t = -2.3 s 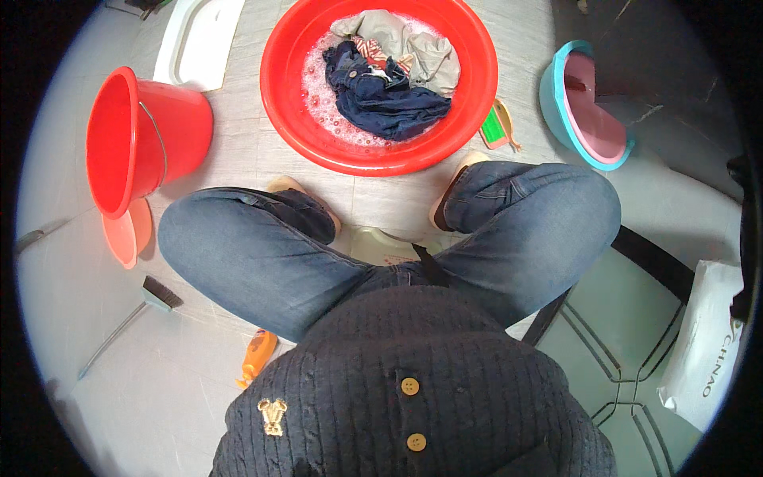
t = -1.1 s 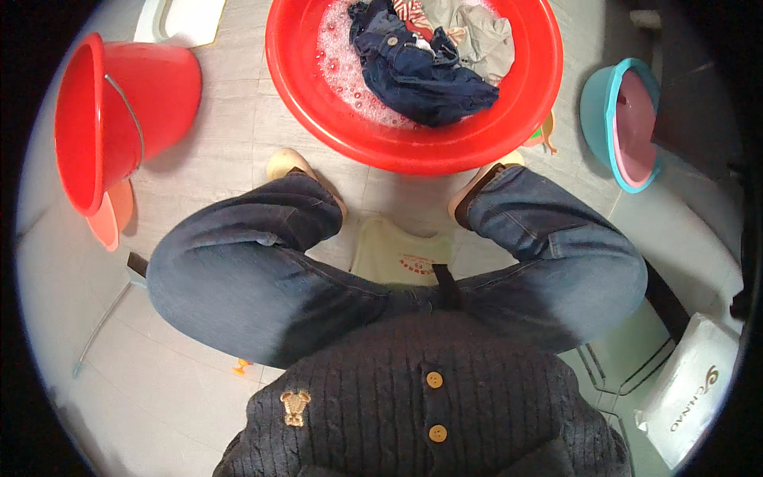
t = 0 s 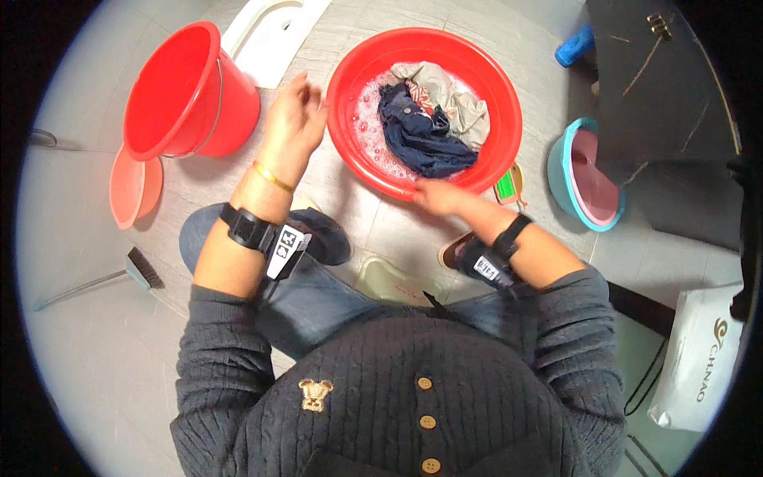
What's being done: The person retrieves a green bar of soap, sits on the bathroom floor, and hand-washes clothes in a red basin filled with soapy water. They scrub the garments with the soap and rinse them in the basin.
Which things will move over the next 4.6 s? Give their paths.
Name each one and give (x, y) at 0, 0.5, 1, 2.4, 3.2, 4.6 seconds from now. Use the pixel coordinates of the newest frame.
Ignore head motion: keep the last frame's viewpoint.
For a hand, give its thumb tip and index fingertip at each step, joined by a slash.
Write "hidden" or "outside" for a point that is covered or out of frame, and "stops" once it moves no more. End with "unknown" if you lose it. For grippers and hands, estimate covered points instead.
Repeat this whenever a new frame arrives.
large red basin: (424, 114) (424, 121) (404, 144) stops
light gray trousers: (457, 101) (457, 101) (441, 115) (482, 58) (401, 145) (416, 137)
left hand: (306, 77)/(308, 79) (310, 77)/(311, 81) (347, 67)/(349, 71) (387, 40)/(391, 34) (356, 179)/(364, 171) (421, 118)/(418, 123)
right hand: (414, 194)/(416, 189) (423, 213)/(423, 209) (433, 165)/(436, 159) (621, 80)/(608, 40) (451, 189)/(448, 167) (428, 148)/(428, 130)

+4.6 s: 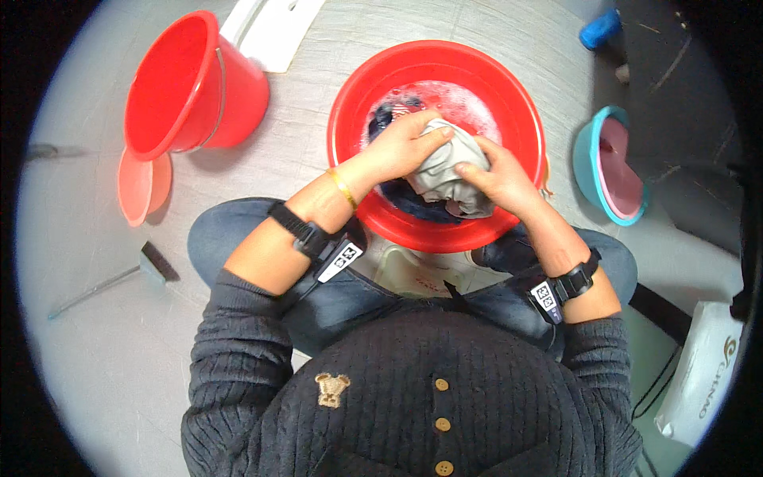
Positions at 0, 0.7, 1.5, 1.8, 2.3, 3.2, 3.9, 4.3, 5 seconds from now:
light gray trousers: (451, 167) (450, 178) (453, 157) (457, 142) (449, 154) (392, 193) stops
left hand: (453, 135)/(448, 137) (464, 138)/(457, 132) (429, 148)/(441, 112) (422, 105)/(427, 74) (416, 108)/(422, 83) (456, 164)/(459, 151) (436, 212)/(440, 199) (414, 237)/(419, 224) (423, 216)/(428, 205)
right hand: (459, 167)/(459, 142) (475, 147)/(466, 140) (500, 126)/(477, 121) (544, 111)/(525, 99) (486, 147)/(499, 123) (386, 205)/(377, 192) (336, 221)/(342, 212) (298, 255)/(303, 248) (309, 279)/(311, 270)

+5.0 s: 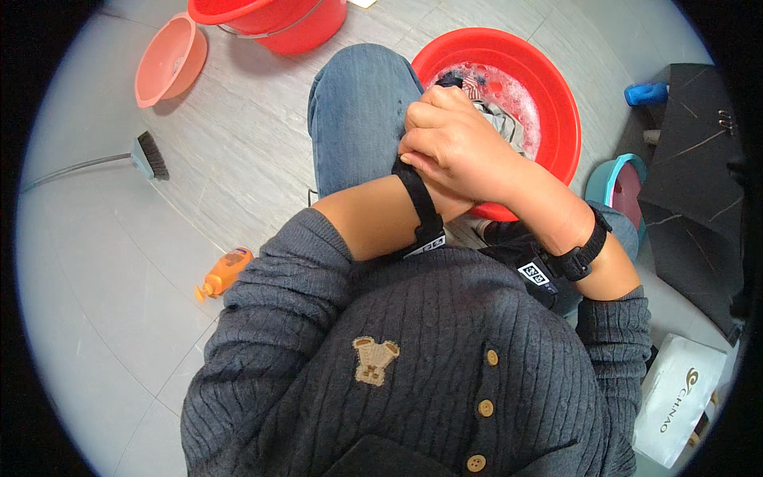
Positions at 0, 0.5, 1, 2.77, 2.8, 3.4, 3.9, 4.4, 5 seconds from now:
light gray trousers: (503, 125) (503, 125) (503, 125) (489, 139) (487, 140) (487, 138) (493, 138) (584, 129) (484, 132)
left hand: (480, 167)/(485, 160) (489, 151)/(492, 145) (494, 122)/(497, 116) (419, 166)/(428, 145) (418, 168)/(426, 149) (462, 134)/(440, 114) (490, 99)/(501, 103) (499, 62)/(513, 58) (449, 134)/(463, 116)
right hand: (411, 162)/(416, 153) (436, 191)/(448, 169) (435, 201)/(451, 187) (501, 206)/(494, 192) (499, 205)/(493, 193) (483, 178)/(479, 167) (509, 179)/(509, 160) (641, 155)/(638, 144) (503, 189)/(498, 183)

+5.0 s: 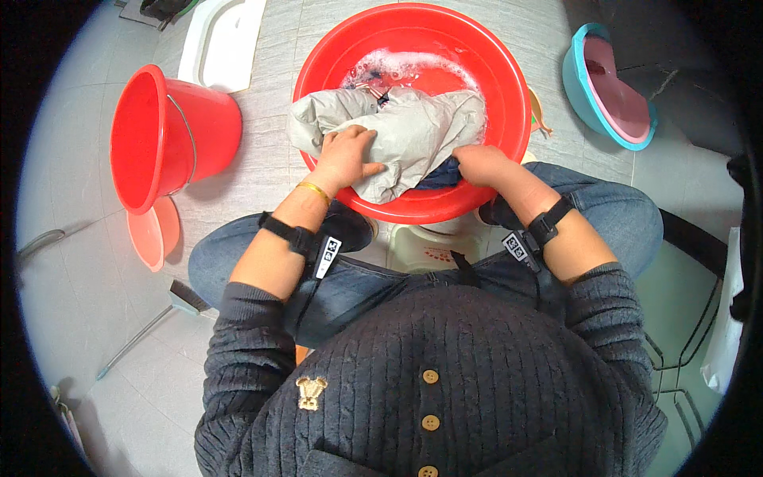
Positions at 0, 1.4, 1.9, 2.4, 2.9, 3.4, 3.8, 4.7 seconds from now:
light gray trousers: (399, 134) (382, 153) (377, 151) (394, 157) (390, 144) (442, 102) (449, 89) (410, 131)
left hand: (372, 159)/(372, 132) (352, 201)/(350, 179) (343, 161)/(343, 121) (373, 154)/(392, 143) (379, 124)/(382, 109) (398, 144)/(389, 102) (355, 94)/(372, 93) (342, 112)/(371, 105)
right hand: (465, 168)/(461, 163) (431, 139)/(425, 133) (407, 119)/(404, 101) (428, 173)/(422, 144) (431, 115)/(437, 97) (521, 21)/(517, 31) (653, 37)/(625, 35) (520, 70)/(527, 88)

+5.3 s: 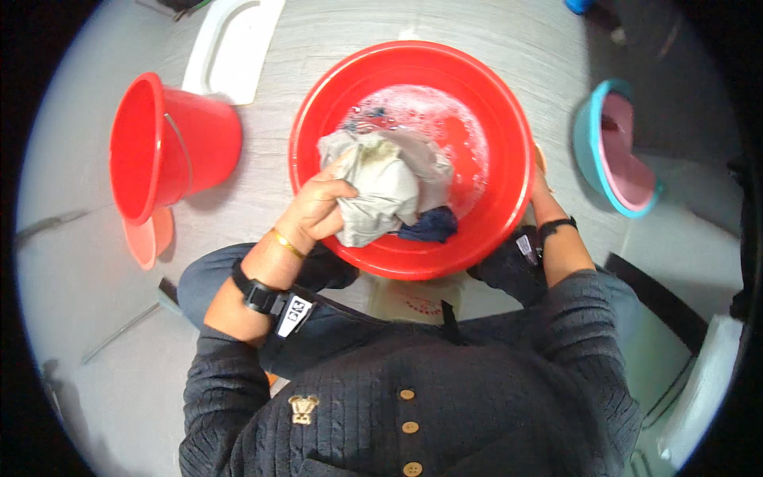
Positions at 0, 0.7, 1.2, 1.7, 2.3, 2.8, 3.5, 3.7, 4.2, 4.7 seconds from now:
light gray trousers: (384, 181) (383, 180) (379, 180) (389, 179) (381, 184) (344, 186) (373, 200) (362, 205) (377, 200) (377, 195)
green bar of soap: hidden hidden hidden (534, 160) (575, 151) (394, 169) (373, 157) (367, 154) (389, 173) (400, 180)
left hand: (358, 194)/(382, 151) (356, 194)/(387, 154) (358, 193)/(387, 153) (353, 198)/(377, 158) (363, 191)/(394, 147) (377, 189)/(413, 158) (309, 149)/(403, 158) (306, 149)/(397, 153) (352, 161)/(418, 176) (385, 211)/(394, 213)
right hand: (509, 157)/(508, 142) (514, 159)/(518, 148) (517, 158)/(527, 142) (532, 161)/(542, 147) (556, 154)/(570, 140) (371, 142)/(375, 120) (366, 150)/(371, 130) (363, 159)/(366, 139) (392, 151)/(397, 153) (413, 165)/(399, 160)

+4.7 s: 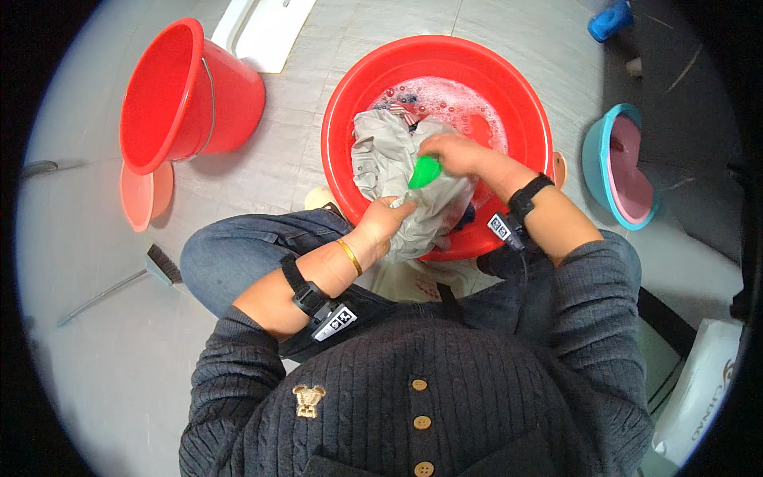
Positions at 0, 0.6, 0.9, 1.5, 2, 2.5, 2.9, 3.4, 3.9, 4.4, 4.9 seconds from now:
light gray trousers: (408, 185) (418, 176) (386, 165) (408, 167) (414, 163) (414, 200) (419, 198) (425, 193) (406, 200) (420, 207) (421, 177)
green bar of soap: (424, 172) (470, 116) (434, 167) (447, 199) (445, 183) (446, 163) (462, 153) (475, 183) (436, 167) (460, 144) (492, 164)
left hand: (415, 202)/(422, 205) (423, 207)/(445, 181) (407, 152)/(468, 175) (420, 160)/(435, 171) (397, 149)/(455, 170) (420, 156)/(464, 170) (411, 154)/(460, 172) (442, 160)/(469, 182) (430, 143)/(465, 154) (446, 156)/(476, 163) (457, 175)/(441, 120)
right hand: (440, 159)/(426, 151) (469, 130)/(467, 101) (423, 177)/(434, 148) (436, 175)/(436, 162) (424, 182)/(439, 163) (425, 167)/(441, 141) (433, 156)/(447, 140) (468, 140)/(448, 137) (419, 172)/(441, 137) (446, 142)/(460, 121) (479, 137)/(468, 124)

